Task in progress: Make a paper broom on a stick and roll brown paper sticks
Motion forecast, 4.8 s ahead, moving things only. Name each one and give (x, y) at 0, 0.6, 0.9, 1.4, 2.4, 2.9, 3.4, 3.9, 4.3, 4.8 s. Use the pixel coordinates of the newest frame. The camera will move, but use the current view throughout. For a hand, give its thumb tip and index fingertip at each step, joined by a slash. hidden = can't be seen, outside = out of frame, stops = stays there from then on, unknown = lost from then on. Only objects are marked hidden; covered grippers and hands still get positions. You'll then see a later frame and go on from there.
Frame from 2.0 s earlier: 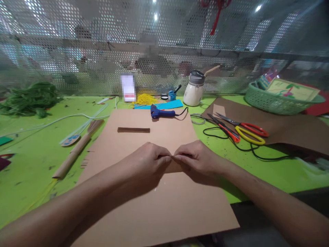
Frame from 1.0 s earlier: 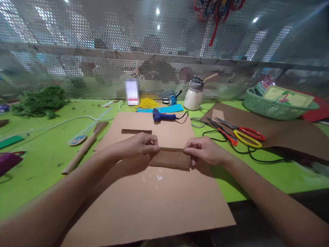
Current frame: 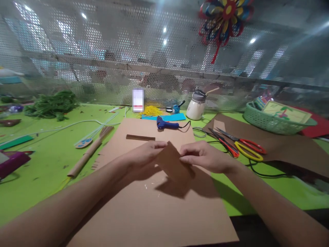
folded brown paper strip: (175, 165) (174, 168) (173, 169) (172, 170) (171, 169) (171, 167) (167, 170) (173, 168) (175, 169) (173, 171)
left hand: (170, 150)/(176, 155) (167, 159)/(163, 169) (167, 160)/(171, 163) (170, 160)/(170, 165) (158, 164)/(156, 168) (158, 161)/(160, 165) (170, 161)/(168, 168) (172, 162)/(172, 169) (171, 162)/(167, 171) (171, 163)/(165, 172)
right hand: (179, 160)/(181, 165) (178, 161)/(176, 164) (178, 161)/(176, 166) (174, 160)/(174, 166) (186, 165)/(186, 169) (187, 166)/(187, 170) (184, 165)/(183, 168) (177, 161)/(176, 166) (179, 163)/(176, 167) (175, 165)/(173, 169)

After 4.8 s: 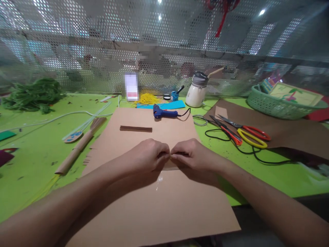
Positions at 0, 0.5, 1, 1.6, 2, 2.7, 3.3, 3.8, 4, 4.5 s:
folded brown paper strip: (171, 163) (168, 160) (172, 153) (186, 132) (173, 157) (170, 158) (170, 157) (169, 157) (169, 157) (170, 153)
left hand: (168, 156)/(162, 165) (162, 152)/(157, 158) (161, 147)/(152, 154) (175, 162)/(171, 167) (168, 147)/(168, 151) (166, 150)/(167, 154) (165, 152)/(162, 158) (155, 152)/(154, 157) (157, 155)/(155, 161) (171, 142)/(161, 153)
right hand: (173, 157)/(171, 161) (183, 152)/(185, 159) (188, 139)/(187, 146) (190, 139)/(189, 143) (174, 150)/(174, 156) (175, 150)/(173, 155) (175, 151)/(178, 157) (184, 152)/(184, 157) stops

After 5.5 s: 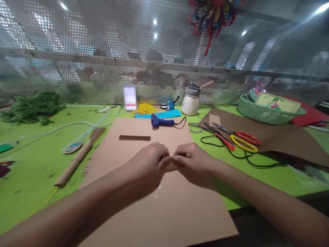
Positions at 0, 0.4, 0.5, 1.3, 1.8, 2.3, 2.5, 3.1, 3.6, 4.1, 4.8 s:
folded brown paper strip: (171, 165) (171, 168) (172, 169) (170, 165) (193, 168) (177, 158) (176, 167) (169, 164) (168, 163) (171, 162) (171, 160)
left hand: (168, 158)/(167, 163) (164, 164)/(162, 169) (165, 164)/(162, 168) (156, 160)/(155, 166) (174, 169)/(173, 172) (178, 171)/(182, 176) (166, 144)/(168, 149) (167, 156)/(168, 161) (164, 157)/(162, 165) (154, 158)/(155, 163) (161, 156)/(162, 162)
right hand: (174, 157)/(176, 164) (176, 163)/(177, 169) (177, 163)/(178, 169) (185, 159)/(192, 164) (186, 173)/(177, 166) (181, 158)/(183, 160) (179, 163)/(181, 167) (170, 157)/(168, 161) (173, 157)/(175, 162) (183, 157)/(185, 163) (184, 159)/(186, 166)

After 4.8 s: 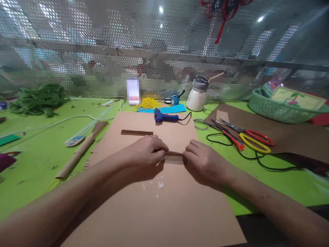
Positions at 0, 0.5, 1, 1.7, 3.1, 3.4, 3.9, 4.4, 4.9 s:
folded brown paper strip: (173, 158) (160, 165) (170, 161) (174, 162) (179, 153) (195, 164) (183, 153) (171, 162) (171, 162)
left hand: (163, 153)/(164, 159) (171, 155)/(169, 168) (169, 159)/(169, 166) (165, 161)/(164, 165) (163, 150)/(158, 155) (175, 161)/(172, 165) (172, 144)/(173, 149) (169, 156)/(170, 161) (166, 156)/(167, 160)
right hand: (188, 157)/(190, 164) (182, 157)/(184, 164) (183, 148)/(178, 148) (184, 156)/(184, 162) (198, 135)/(189, 138) (195, 171)/(184, 163) (185, 152)/(181, 157) (175, 156)/(172, 162) (176, 158)/(174, 160)

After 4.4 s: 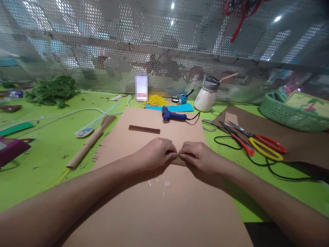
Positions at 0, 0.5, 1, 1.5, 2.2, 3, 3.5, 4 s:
folded brown paper strip: (178, 161) (177, 161) (176, 161) (176, 159) (176, 160) (173, 154) (179, 155) (181, 154)
left hand: (176, 155)/(177, 160) (172, 154)/(173, 159) (173, 155)/(173, 161) (168, 156)/(167, 162) (162, 156)/(160, 162) (181, 152)/(174, 162) (179, 153)/(176, 161) (177, 153)/(172, 163)
right hand: (182, 155)/(179, 160) (183, 157)/(180, 159) (179, 156)/(178, 161) (184, 158)/(187, 164) (196, 162)/(193, 165) (194, 155)/(189, 156) (185, 146)/(194, 159) (188, 151)/(192, 162)

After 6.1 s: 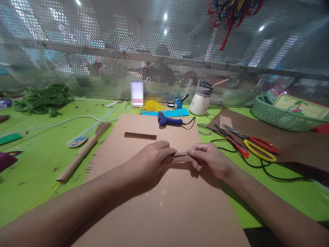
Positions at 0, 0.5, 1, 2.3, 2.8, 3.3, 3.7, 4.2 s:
left hand: (174, 157)/(178, 163) (169, 157)/(173, 159) (170, 158)/(173, 163) (173, 157)/(173, 160) (175, 157)/(172, 157) (173, 157)/(170, 157) (173, 155)/(171, 158) (174, 159)/(171, 165)
right hand: (188, 151)/(192, 159) (195, 138)/(192, 153) (191, 144)/(187, 150) (186, 160)/(181, 149) (187, 153)/(182, 149) (187, 151)/(186, 151) (187, 152)/(185, 150) (183, 159)/(180, 159)

